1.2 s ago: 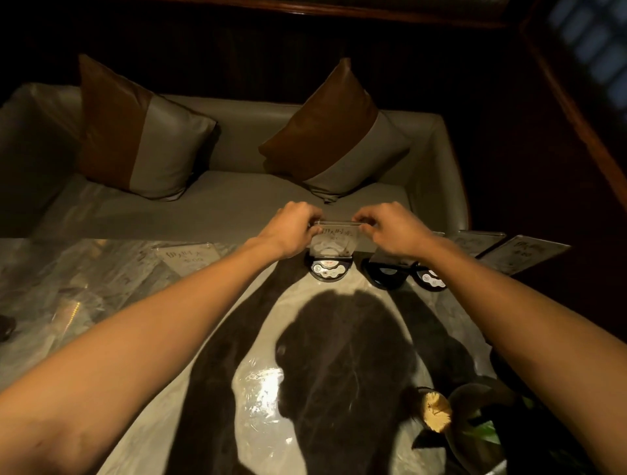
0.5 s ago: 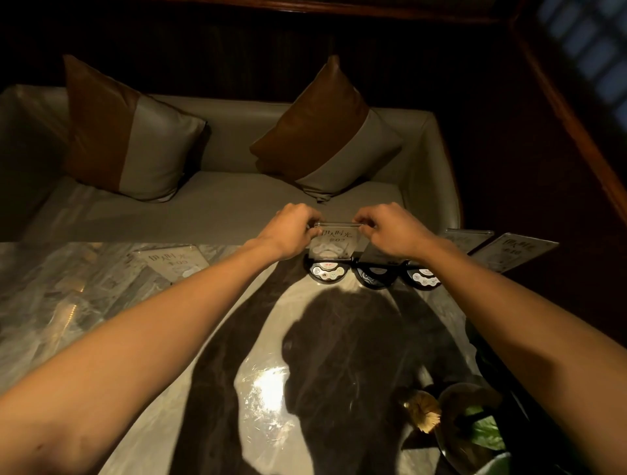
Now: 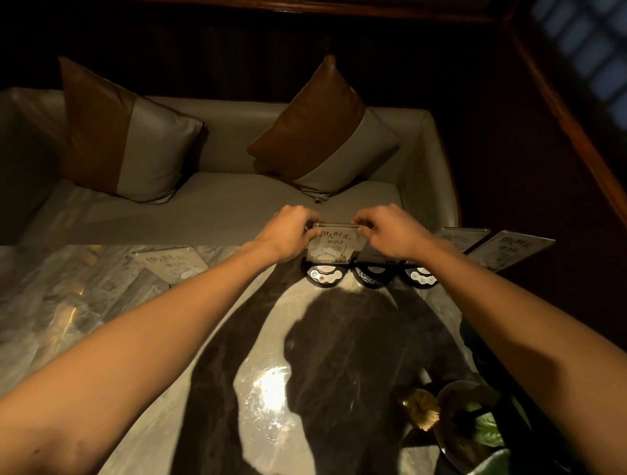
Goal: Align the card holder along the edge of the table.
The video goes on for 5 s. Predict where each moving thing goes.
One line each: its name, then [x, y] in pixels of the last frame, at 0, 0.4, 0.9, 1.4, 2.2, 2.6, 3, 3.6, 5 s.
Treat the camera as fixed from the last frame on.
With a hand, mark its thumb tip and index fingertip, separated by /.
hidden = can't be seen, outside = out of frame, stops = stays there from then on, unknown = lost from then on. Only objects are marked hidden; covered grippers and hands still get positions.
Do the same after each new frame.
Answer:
clear acrylic card holder with black base: [178, 268] [178, 268] [178, 268] [177, 279] [263, 251] [268, 250] [270, 251] [277, 247] [277, 247]
left hand: [319, 232]/[323, 226] [319, 231]/[320, 229] [299, 232]/[301, 214] [160, 273]/[162, 242] [247, 229]/[251, 225] [255, 229]/[259, 223] [273, 230]/[273, 208] [347, 225]/[346, 211] [423, 238]/[422, 215]
right hand: [361, 228]/[352, 224] [359, 229]/[350, 223] [349, 227]/[357, 201] [194, 262]/[186, 233] [286, 221]/[280, 218] [295, 224]/[289, 219] [394, 207]/[393, 195] [524, 245]/[521, 220] [510, 237]/[507, 214]

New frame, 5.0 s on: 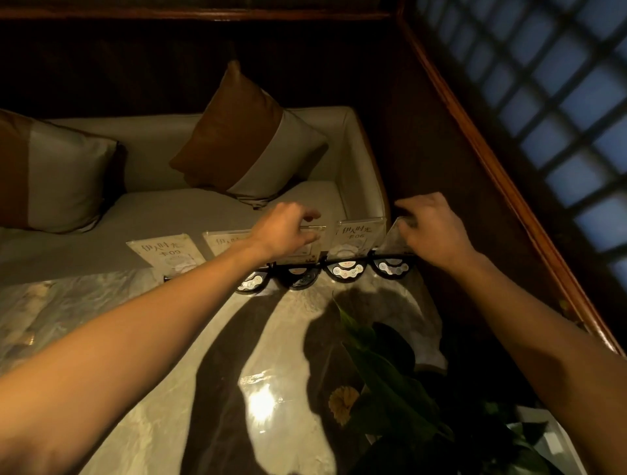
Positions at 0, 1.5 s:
left hand: [320, 234]/[319, 211] [276, 250]/[267, 225]
right hand: [400, 222]/[397, 200] [330, 257]/[335, 230]

